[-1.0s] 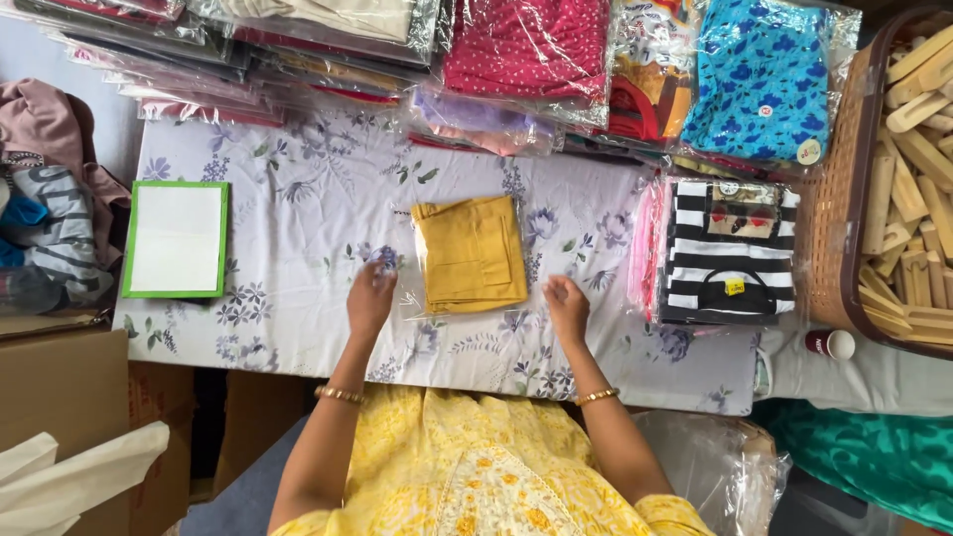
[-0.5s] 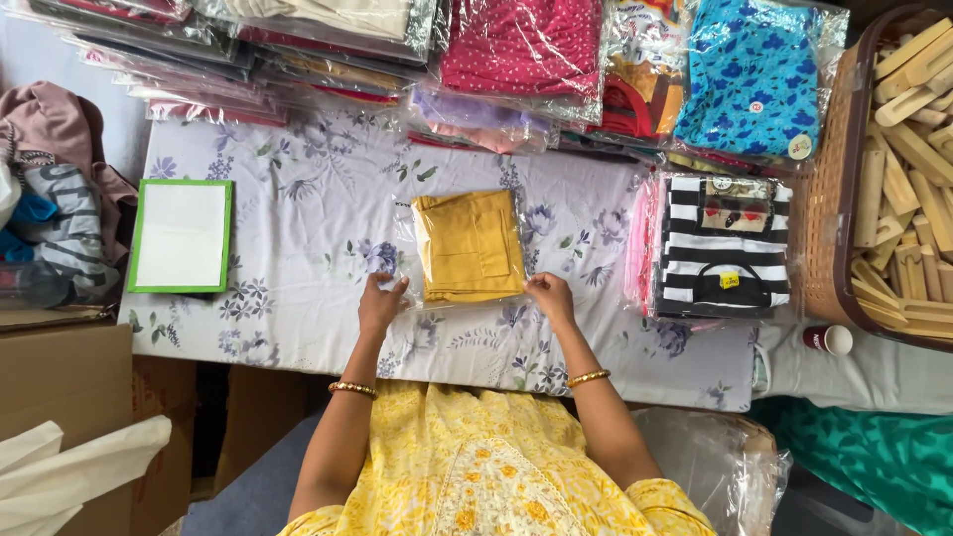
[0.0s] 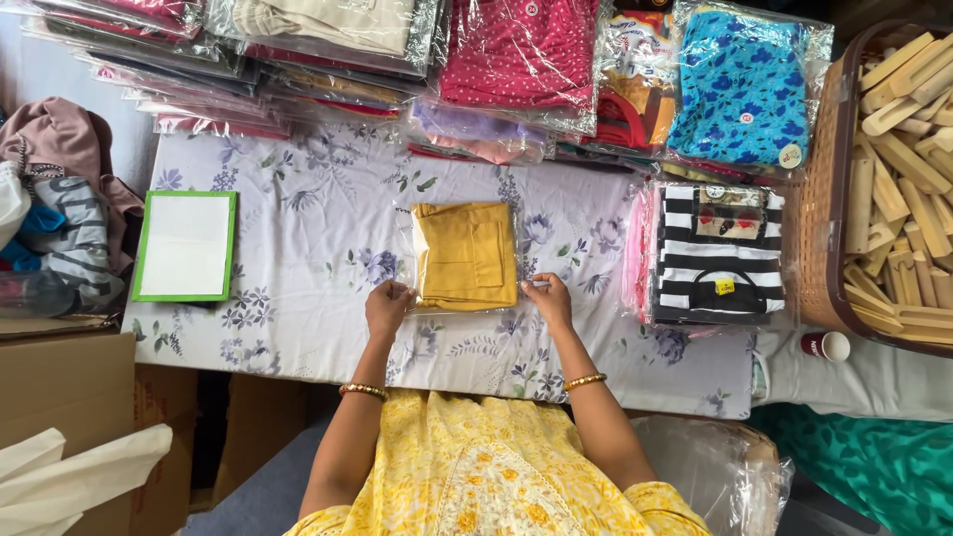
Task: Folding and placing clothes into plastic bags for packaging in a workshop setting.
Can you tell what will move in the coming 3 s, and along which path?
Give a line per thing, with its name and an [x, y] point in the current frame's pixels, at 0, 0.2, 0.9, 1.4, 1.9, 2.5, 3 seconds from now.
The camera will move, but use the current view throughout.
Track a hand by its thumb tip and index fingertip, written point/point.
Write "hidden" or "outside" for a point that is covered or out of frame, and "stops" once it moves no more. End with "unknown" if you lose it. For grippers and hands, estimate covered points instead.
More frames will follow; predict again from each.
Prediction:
mustard yellow garment in clear plastic bag: [465, 256] [464, 255] [467, 255] [683, 261] [747, 273] [560, 198] outside
left hand: [412, 291]/[406, 292] [414, 290]/[407, 287] [417, 279]/[420, 276] [610, 285]/[607, 279] [670, 291]/[676, 272] [481, 246]/[486, 216] [268, 44]/[248, 2]
right hand: [522, 284]/[532, 278] [520, 281]/[530, 275] [519, 272]/[523, 264] [754, 302]/[767, 293] [793, 309]/[822, 302] [617, 229]/[626, 226] [443, 50]/[454, 37]

